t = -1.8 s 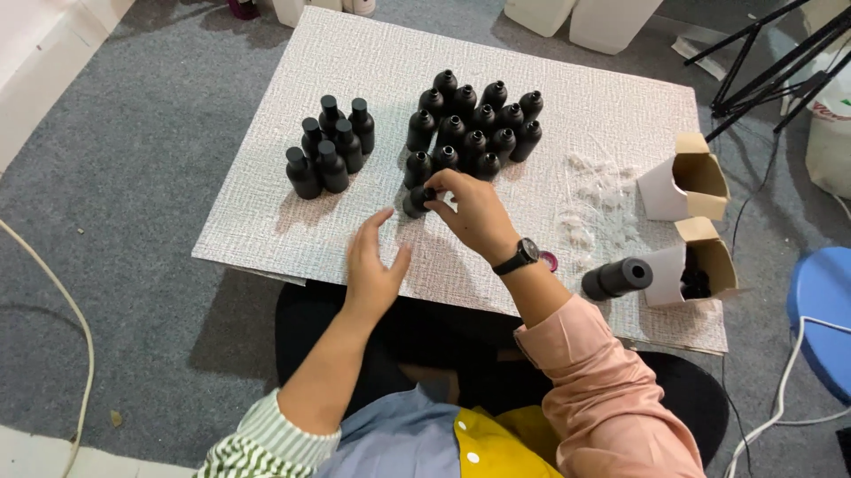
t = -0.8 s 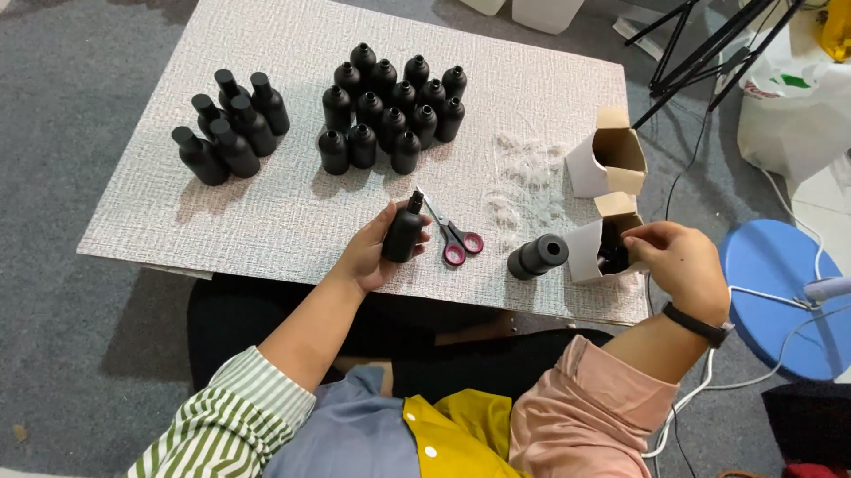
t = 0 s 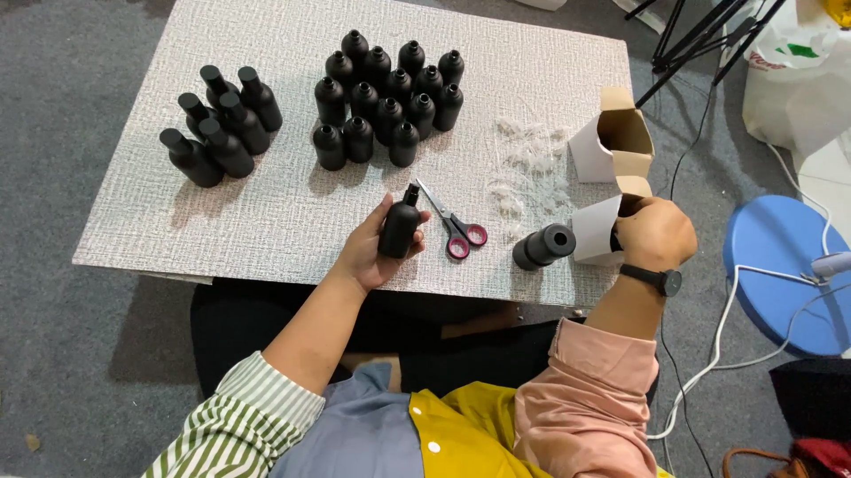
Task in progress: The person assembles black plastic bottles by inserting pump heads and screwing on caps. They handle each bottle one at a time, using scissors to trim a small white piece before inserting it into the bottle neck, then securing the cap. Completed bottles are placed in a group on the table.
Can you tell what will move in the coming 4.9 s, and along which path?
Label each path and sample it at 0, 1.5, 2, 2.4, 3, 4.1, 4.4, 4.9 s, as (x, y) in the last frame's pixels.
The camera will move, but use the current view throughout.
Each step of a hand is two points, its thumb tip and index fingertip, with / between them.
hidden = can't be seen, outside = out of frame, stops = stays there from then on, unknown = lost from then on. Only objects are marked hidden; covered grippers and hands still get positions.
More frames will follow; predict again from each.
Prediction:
black plastic bottle: (399, 226) (398, 213) (432, 179) (406, 204) (364, 206) (349, 195) (347, 194) (359, 200)
black screw cap: hidden (664, 193) (568, 160) (512, 186) (488, 198) (427, 218) (418, 227) (415, 232)
left hand: (391, 193)/(410, 210) (385, 196)/(417, 205) (450, 207)/(419, 148) (429, 231)/(397, 182) (318, 179)/(346, 186) (314, 181)/(327, 157) (313, 188)/(319, 153) (334, 204)/(329, 155)
right hand: (626, 221)/(628, 213) (680, 206)/(679, 198) (566, 195)/(576, 139) (508, 200)/(518, 160) (485, 211)/(503, 171) (434, 236)/(438, 210) (429, 242)/(434, 219) (423, 247)/(430, 226)

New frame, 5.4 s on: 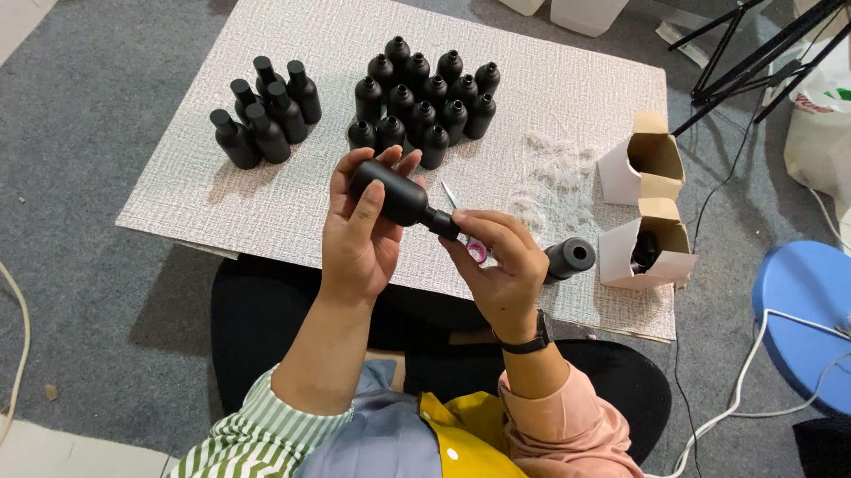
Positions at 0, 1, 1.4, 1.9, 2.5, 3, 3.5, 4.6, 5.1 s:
black plastic bottle: (394, 194) (392, 208) (393, 215) (388, 207) (368, 225) (391, 232) (393, 236) (412, 219) (424, 214)
black screw cap: (444, 226) (443, 237) (446, 242) (433, 236) (422, 247) (441, 261) (439, 271) (448, 226) (457, 243)
left hand: (376, 186)/(369, 154) (385, 196)/(363, 171) (392, 208)/(364, 186) (351, 175)/(366, 176) (305, 165)/(324, 191) (345, 155)/(341, 200) (365, 162)/(352, 201) (375, 173)/(375, 176) (394, 176)/(402, 164)
right hand: (446, 235)/(459, 214) (445, 249)/(457, 229) (446, 256)/(457, 232) (432, 249)/(446, 230) (418, 257)/(422, 230) (432, 269)/(432, 257) (438, 272)/(422, 280) (462, 215)/(428, 242) (474, 242)/(452, 246)

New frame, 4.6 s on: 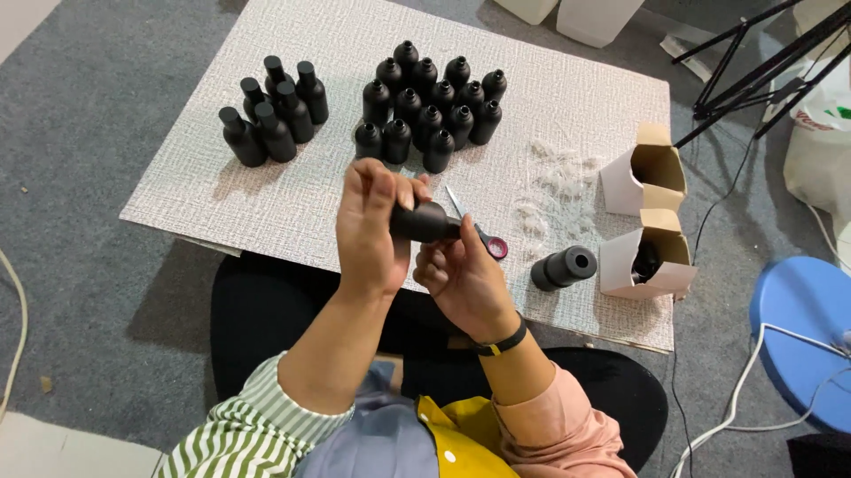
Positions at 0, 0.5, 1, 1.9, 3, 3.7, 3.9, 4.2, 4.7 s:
black plastic bottle: (419, 220) (430, 216) (432, 252) (440, 227) (457, 271) (491, 226) (484, 234) (480, 243) (475, 262)
black screw cap: (453, 228) (461, 247) hidden hidden hidden (531, 194) (493, 190) (487, 198) (490, 209)
left hand: (384, 174)/(384, 177) (403, 177)/(411, 165) (392, 176)/(402, 222) (424, 195)/(427, 157) (445, 223)/(425, 267) (468, 214)/(462, 197) (480, 186)/(500, 165) (505, 200)/(518, 186) (497, 195)/(510, 208)
right hand: (467, 218)/(433, 244) (478, 245)/(456, 249) (485, 273)/(465, 294) (489, 223)/(459, 243) (464, 255)/(458, 282) (500, 221)/(501, 207) (479, 232)/(480, 211) (478, 244)/(479, 224) (498, 242)/(465, 244)

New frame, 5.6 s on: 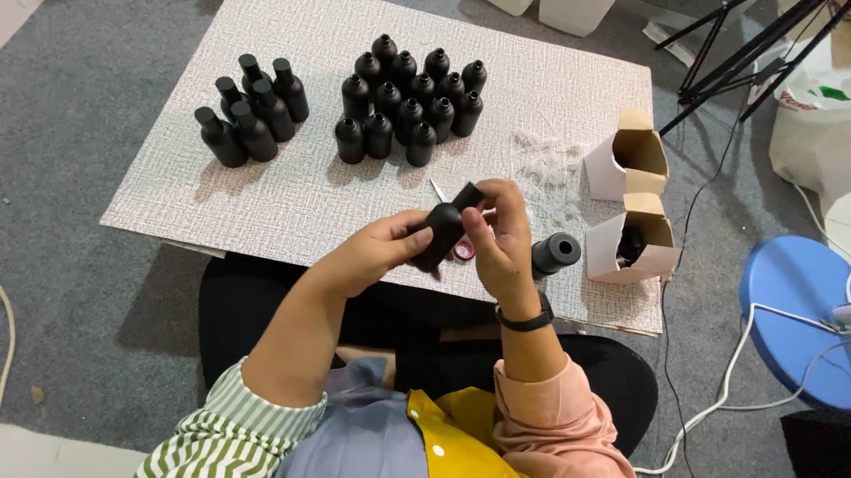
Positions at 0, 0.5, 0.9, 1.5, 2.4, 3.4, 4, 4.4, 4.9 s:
black plastic bottle: (437, 235) (451, 269) (450, 245) (442, 236) (478, 217) (471, 256) (467, 223) (459, 276) (448, 251)
black screw cap: (468, 198) hidden hidden hidden (491, 174) (478, 200) (498, 189) (517, 269) (503, 243)
left hand: (435, 230)/(457, 225) (470, 274)/(457, 286) (466, 269)/(455, 261) (447, 258)/(428, 233) (483, 181)/(492, 164) (475, 187)/(501, 196) (466, 232)/(474, 230) (462, 258)/(454, 307) (465, 267)/(445, 271)
right hand: (470, 206)/(470, 199) (497, 231)/(493, 265) (496, 215)/(478, 245) (459, 217)/(459, 237) (470, 216)/(467, 201) (502, 238)/(442, 241) (498, 223)/(475, 184) (499, 260)/(505, 270) (491, 223)/(485, 253)

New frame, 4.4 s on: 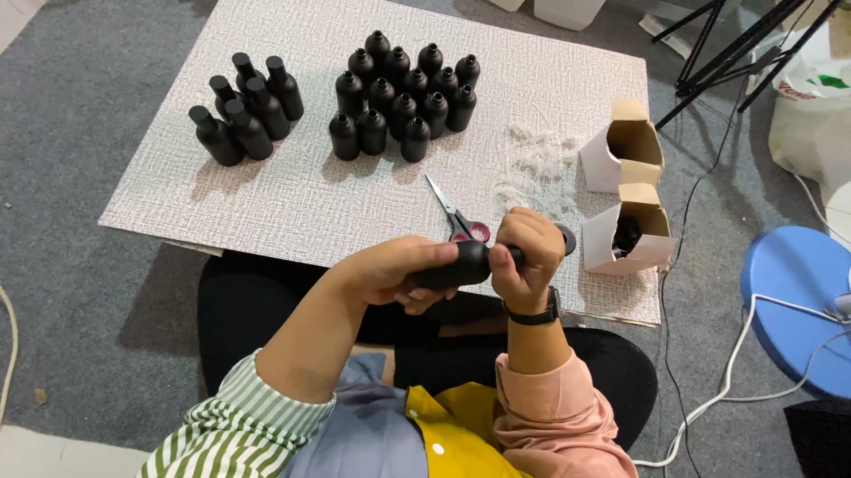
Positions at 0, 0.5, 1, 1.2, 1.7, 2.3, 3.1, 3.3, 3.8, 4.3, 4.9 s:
black plastic bottle: (452, 266) (442, 241) (441, 281) (428, 277) (430, 253) (444, 263) (425, 246) (427, 236) (421, 218) (424, 221) (411, 216)
black screw cap: (509, 258) (497, 232) hidden hidden hidden hidden hidden (457, 211) (446, 190) (451, 192) (442, 189)
left hand: (454, 247)/(448, 297) (458, 256)/(439, 261) (442, 259)/(451, 309) (440, 273)/(437, 311) (449, 277)/(431, 281) (447, 271)/(447, 293) (435, 274)/(422, 256) (443, 268)/(424, 248) (438, 242)/(411, 214) (417, 222)/(428, 233) (424, 240)/(389, 211)
right hand: (491, 248)/(499, 259) (484, 213)/(479, 243) (480, 236)/(486, 267) (470, 236)/(471, 267) (458, 214)/(457, 245) (472, 217)/(471, 246) (444, 214)/(437, 226) (442, 199)/(441, 218) (447, 203)/(435, 190) (458, 201)/(430, 187) (442, 200)/(423, 182)

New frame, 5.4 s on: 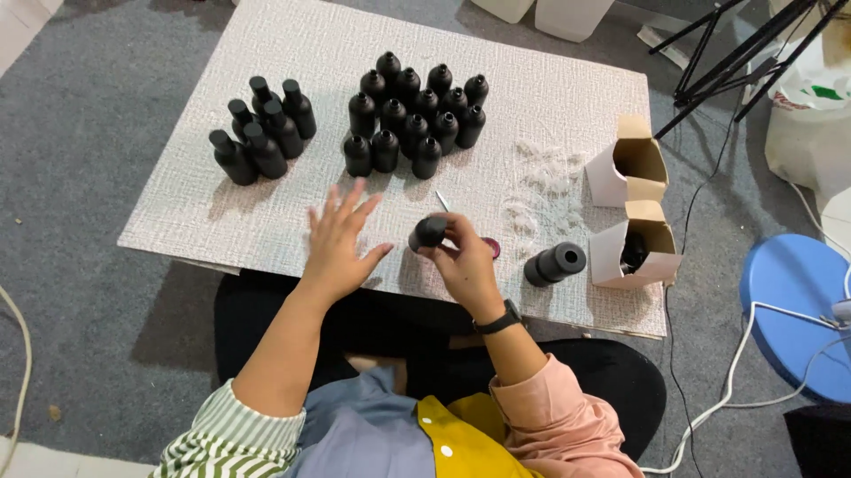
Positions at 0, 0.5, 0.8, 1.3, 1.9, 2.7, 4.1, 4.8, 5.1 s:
black plastic bottle: (425, 238) (385, 225) (349, 205) (307, 168) (297, 152) stops
black screw cap: (432, 230) (386, 213) (347, 193) (303, 153) (290, 133) stops
left hand: (392, 245)/(380, 196) (395, 264)/(332, 196) (381, 256)/(302, 189) (370, 259)/(300, 192) (375, 262)/(306, 196) (390, 261)/(303, 192) (385, 261)/(324, 201) (384, 251)/(332, 206) (352, 227)/(336, 209)
right hand: (421, 248)/(435, 219) (394, 235)/(389, 200) (357, 216)/(351, 182) (309, 181)/(311, 149) (296, 162)/(303, 128) (469, 233)/(482, 219) (542, 225)/(542, 208) (552, 210)/(553, 208) (568, 180)/(567, 175)

